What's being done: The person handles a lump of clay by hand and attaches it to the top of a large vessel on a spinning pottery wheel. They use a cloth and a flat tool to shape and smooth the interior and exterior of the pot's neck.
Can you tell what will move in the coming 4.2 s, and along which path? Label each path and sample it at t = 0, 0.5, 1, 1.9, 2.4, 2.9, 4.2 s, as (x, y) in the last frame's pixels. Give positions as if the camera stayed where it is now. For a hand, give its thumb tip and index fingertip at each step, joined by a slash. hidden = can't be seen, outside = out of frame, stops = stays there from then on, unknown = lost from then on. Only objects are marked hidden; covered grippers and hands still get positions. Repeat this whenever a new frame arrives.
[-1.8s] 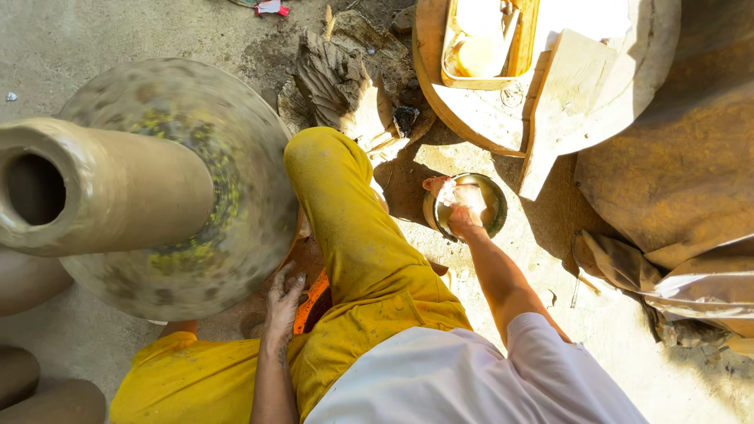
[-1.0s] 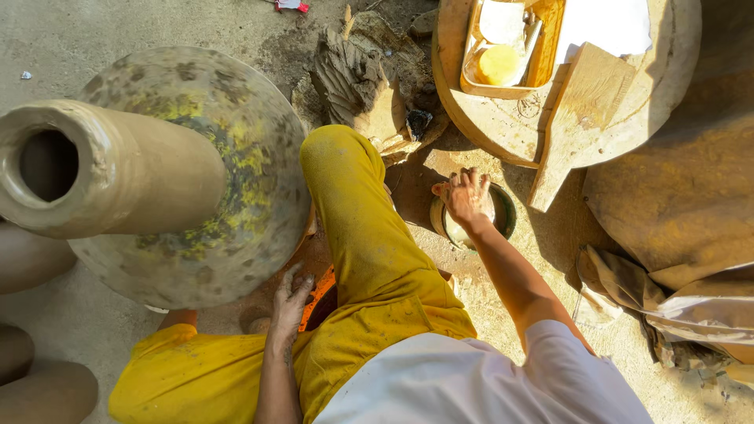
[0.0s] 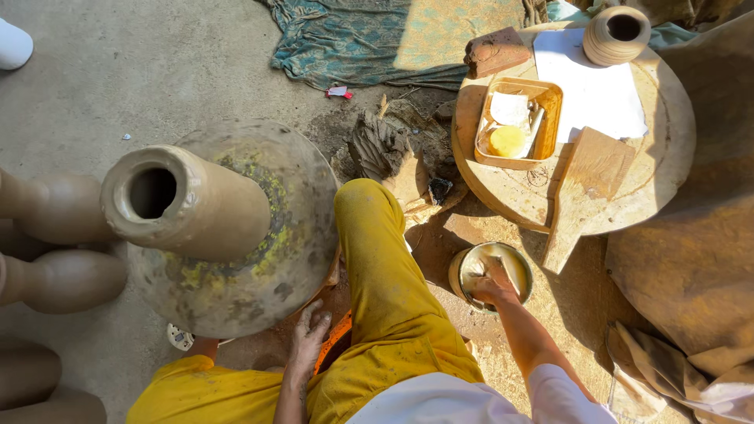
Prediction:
red patterned cloth: (496, 276) (481, 289) (506, 269) (504, 280) (503, 264) (519, 280) (535, 248)
left hand: (327, 315)/(319, 302) (329, 315)/(319, 303) (327, 315)/(318, 303) (330, 324)/(321, 309) (320, 294)/(306, 260) (516, 292)/(520, 249) (573, 171)/(577, 147)
right hand: (478, 276)/(472, 273) (480, 259)/(477, 258) (472, 253)/(472, 257) (462, 272)/(462, 269) (504, 253)/(500, 251) (512, 283)/(524, 258) (487, 289)/(484, 280)

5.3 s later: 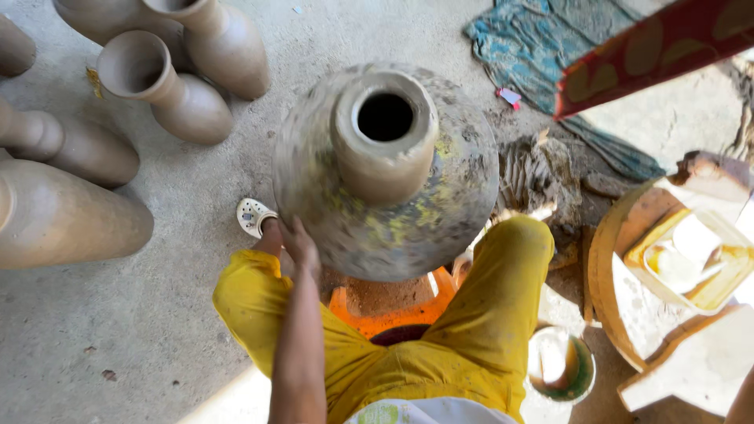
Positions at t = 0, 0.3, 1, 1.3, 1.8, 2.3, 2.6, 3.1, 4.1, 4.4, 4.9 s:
red patterned cloth: (654, 52) (487, 29) (408, 104) (387, 77) (400, 75) (404, 73) (408, 74) (416, 74) (413, 73) stops
round pottery wheel: (385, 174) (395, 177) (402, 190) stops
tall cylindrical wet clay vessel: (384, 138) (384, 138) (384, 138) (396, 152) stops
left hand: (294, 213)/(276, 211) (350, 255)/(330, 260) (317, 201)/(288, 200) (331, 231)/(300, 240) (317, 227)/(294, 240) (320, 233)/(300, 250) (305, 206)/(274, 215) (437, 299)/(436, 297) (444, 314)/(439, 305) (411, 291)/(415, 291) (342, 245)/(325, 255)
right hand: (605, 220)/(610, 207) (547, 150)/(549, 137) (414, 71)/(431, 49) (396, 112)/(402, 102) (395, 114)/(410, 104) (395, 115)/(412, 101) (401, 113)/(416, 103) (404, 117)/(417, 116) (406, 113)/(419, 104) (402, 112)/(417, 104) (399, 112)/(414, 105)

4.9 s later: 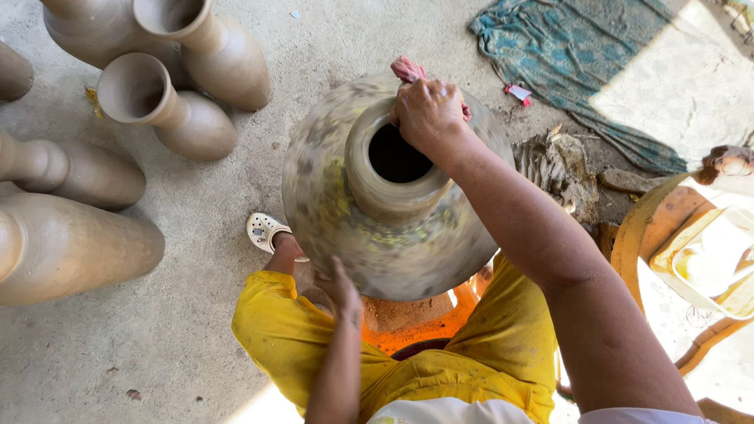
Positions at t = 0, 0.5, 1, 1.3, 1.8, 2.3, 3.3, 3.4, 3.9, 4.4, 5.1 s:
left hand: (339, 259)/(319, 267) (349, 267)/(321, 272) (340, 266)/(328, 269) (444, 319)/(437, 304) (442, 319)/(433, 305) (444, 322)/(434, 307) (307, 231)/(277, 230) (283, 207)/(268, 208) (446, 316)/(440, 303) (443, 318)/(436, 306) (447, 327)/(438, 308)

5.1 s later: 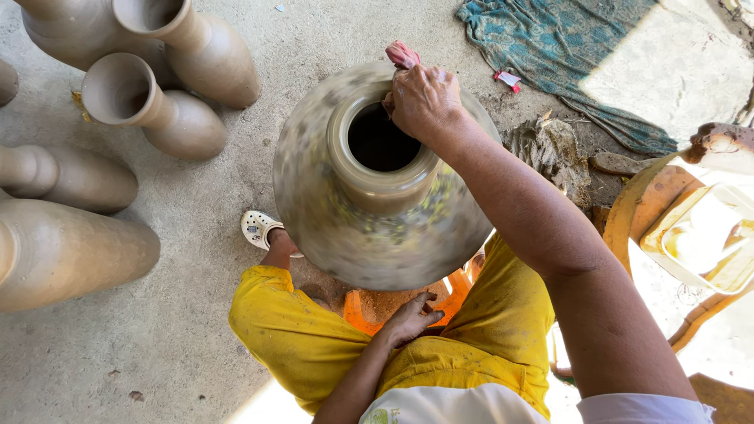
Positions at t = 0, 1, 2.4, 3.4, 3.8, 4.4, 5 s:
left hand: (442, 315)/(433, 297) (439, 306)/(435, 295) (444, 317)/(435, 300) (258, 196)/(245, 200) (438, 304)/(437, 294) (438, 306)/(431, 296) (441, 311)/(432, 297)
right hand: (387, 99)/(412, 98) (390, 101)/(415, 97) (409, 96)/(419, 90) (397, 98)/(418, 95) (398, 94)/(416, 89) (402, 92)/(421, 86) (394, 96)/(421, 89)

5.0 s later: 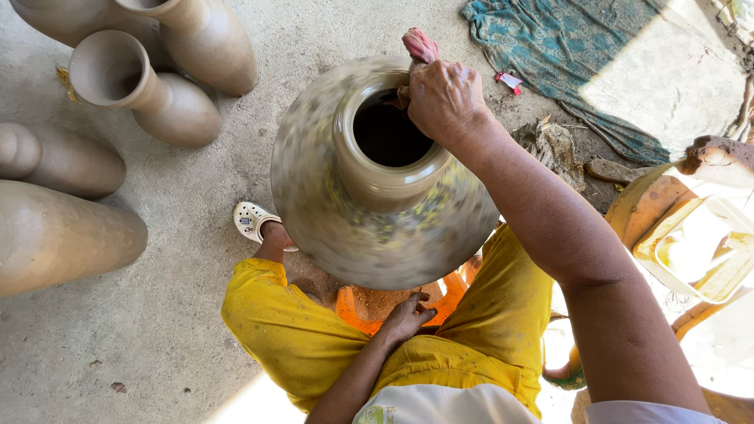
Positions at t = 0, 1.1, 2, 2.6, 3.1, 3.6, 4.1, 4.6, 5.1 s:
red patterned cloth: (421, 46) (418, 45) (424, 42) (425, 44) (428, 40) stops
left hand: (435, 311)/(425, 297) (440, 313)/(441, 301) (428, 309)/(425, 299) (425, 305)/(418, 296) (426, 306)/(418, 296) (401, 283)/(404, 284) (361, 260)/(365, 264) (397, 282)/(399, 281) (381, 272)/(382, 283)
right hand: (404, 93)/(432, 87) (406, 89)/(428, 89) (403, 87)/(432, 88) (404, 87)/(431, 84) (417, 87)/(436, 81) (416, 85)/(435, 80) (418, 77)/(440, 80) (415, 86)/(437, 81) (408, 89)/(439, 79)

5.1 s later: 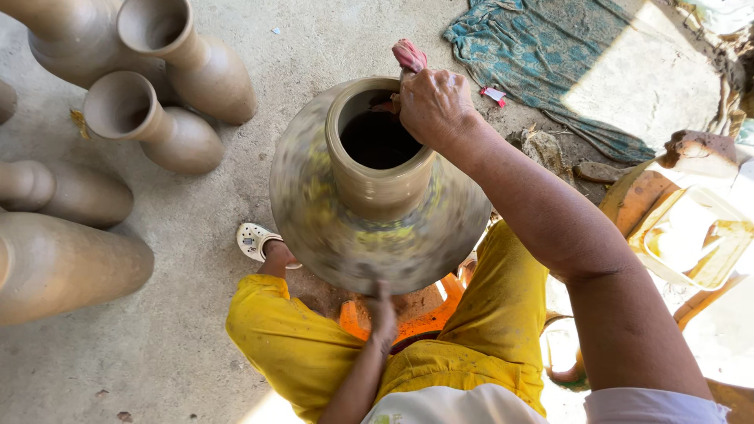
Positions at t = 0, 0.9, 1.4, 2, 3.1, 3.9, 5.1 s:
red patterned cloth: (409, 57) (410, 55) (414, 54) (412, 59) (416, 53) (418, 48) (428, 46)
left hand: (383, 283)/(385, 294) (443, 313)/(437, 302) (444, 313)/(438, 302) (335, 221)/(335, 214) (439, 308)/(433, 299) stops
right hand: (394, 102)/(421, 92) (400, 97)/(423, 88) (399, 95)/(426, 88) (389, 107)/(427, 93) (397, 99)/(429, 89) (421, 97)/(431, 83) (436, 101)/(440, 82)

